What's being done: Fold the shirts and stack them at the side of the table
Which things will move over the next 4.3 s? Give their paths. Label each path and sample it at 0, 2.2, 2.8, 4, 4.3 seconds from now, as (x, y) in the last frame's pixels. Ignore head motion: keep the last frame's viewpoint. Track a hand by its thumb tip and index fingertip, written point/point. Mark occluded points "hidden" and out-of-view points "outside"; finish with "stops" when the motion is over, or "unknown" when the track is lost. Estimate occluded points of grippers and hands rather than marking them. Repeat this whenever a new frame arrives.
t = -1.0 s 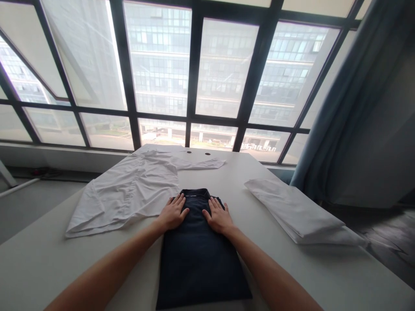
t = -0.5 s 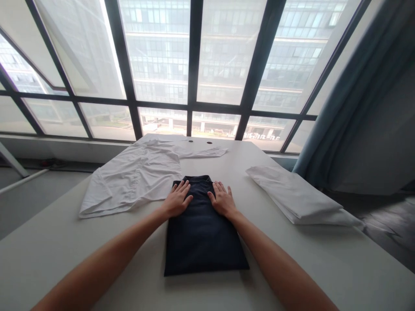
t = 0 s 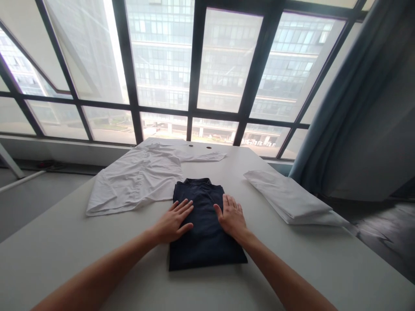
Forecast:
folded navy shirt: (204, 224) (300, 193) (295, 199) stops
white long-sleeved button shirt: (139, 176) (139, 176) (145, 205) (203, 213) (202, 215)
left hand: (195, 227)/(198, 209) (183, 210)/(184, 201) (189, 240)/(189, 243) (184, 207)/(184, 193) (181, 212)/(182, 193)
right hand: (214, 206)/(222, 196) (258, 188)/(262, 183) (230, 195)/(233, 190) unknown

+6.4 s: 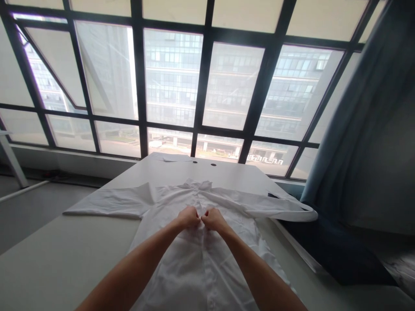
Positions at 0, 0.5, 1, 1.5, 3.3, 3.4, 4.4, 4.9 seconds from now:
right hand: (204, 219)/(204, 223) (201, 218)/(202, 222) (200, 219)/(201, 223) (202, 219)/(202, 222) (200, 209)/(202, 210) stops

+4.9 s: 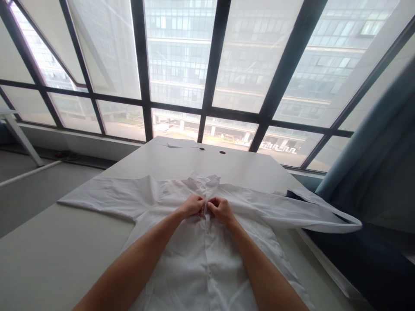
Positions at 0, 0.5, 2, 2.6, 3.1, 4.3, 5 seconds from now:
white long-sleeved button shirt: (207, 242) (206, 243) (206, 248) (205, 238) (204, 236) (203, 241) (205, 250)
left hand: (210, 202)/(204, 207) (211, 199)/(205, 206) (201, 211)/(203, 201) (191, 184)/(188, 180) (202, 178)/(196, 185) (191, 190)/(190, 187) (196, 202)/(193, 189)
right hand: (207, 204)/(207, 205) (206, 203)/(207, 206) (210, 207)/(211, 205) (212, 197)/(207, 197) (207, 197)/(214, 211) (225, 188)/(225, 193) (232, 190)/(230, 186)

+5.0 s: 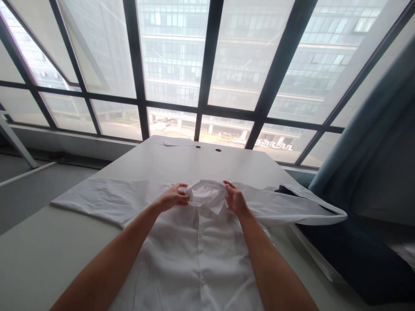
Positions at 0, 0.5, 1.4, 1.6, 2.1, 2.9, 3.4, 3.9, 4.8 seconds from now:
white long-sleeved button shirt: (199, 244) (198, 244) (199, 248) (199, 247) (199, 245) (199, 246) (199, 250) (196, 263) (193, 228)
left hand: (191, 198)/(188, 186) (193, 195)/(193, 181) (187, 190)/(190, 191) (185, 190)/(188, 191) (193, 197)/(189, 196) (183, 187)/(187, 184) (209, 203)/(207, 204) (162, 212)/(163, 200) (162, 192)/(157, 181)
right hand: (226, 185)/(224, 182) (208, 188)/(207, 188) (198, 198)/(198, 199) (198, 197)/(199, 198) (217, 186)/(218, 186) (224, 197)/(224, 190) (215, 189)/(219, 187) (217, 211)/(218, 202) (206, 196)/(209, 187)

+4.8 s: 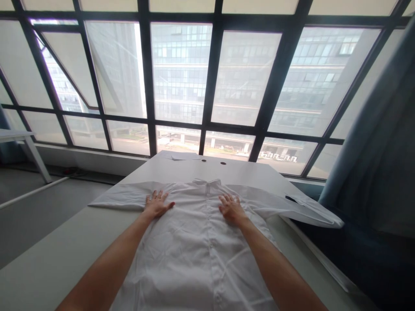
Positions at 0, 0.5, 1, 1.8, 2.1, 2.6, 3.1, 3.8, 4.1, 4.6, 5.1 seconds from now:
white long-sleeved button shirt: (204, 240) (199, 265) (201, 268) (206, 274) (207, 288) (208, 289) (210, 289) (208, 249) (210, 247) (210, 267) (210, 267)
left hand: (174, 203)/(168, 193) (130, 203)/(121, 204) unknown
right hand: (216, 207)/(217, 199) (217, 239)/(219, 224) (239, 246)/(242, 233) (245, 242)/(241, 234) outside (260, 309)/(263, 309) outside/(260, 284) (231, 309)/(220, 275) outside/(211, 292) outside/(216, 282) outside/(213, 287)

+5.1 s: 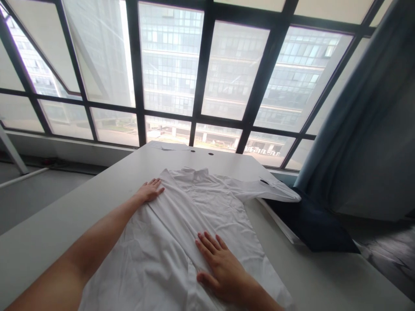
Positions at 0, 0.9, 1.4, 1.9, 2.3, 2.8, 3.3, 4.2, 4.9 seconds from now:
white long-sleeved button shirt: (189, 232) (195, 223) (193, 226) (190, 229) (186, 233) (187, 233) (189, 233) (186, 218) (190, 219)
left hand: (163, 189)/(161, 182) (178, 205)/(179, 196) (178, 205)/(179, 195) (171, 188)/(175, 187) (154, 210)/(164, 208) (163, 238)/(161, 242) (156, 244)/(148, 264) (156, 263)/(166, 230) (168, 258)/(179, 230)
right hand: (196, 281)/(193, 243) (286, 190)/(292, 190) unknown

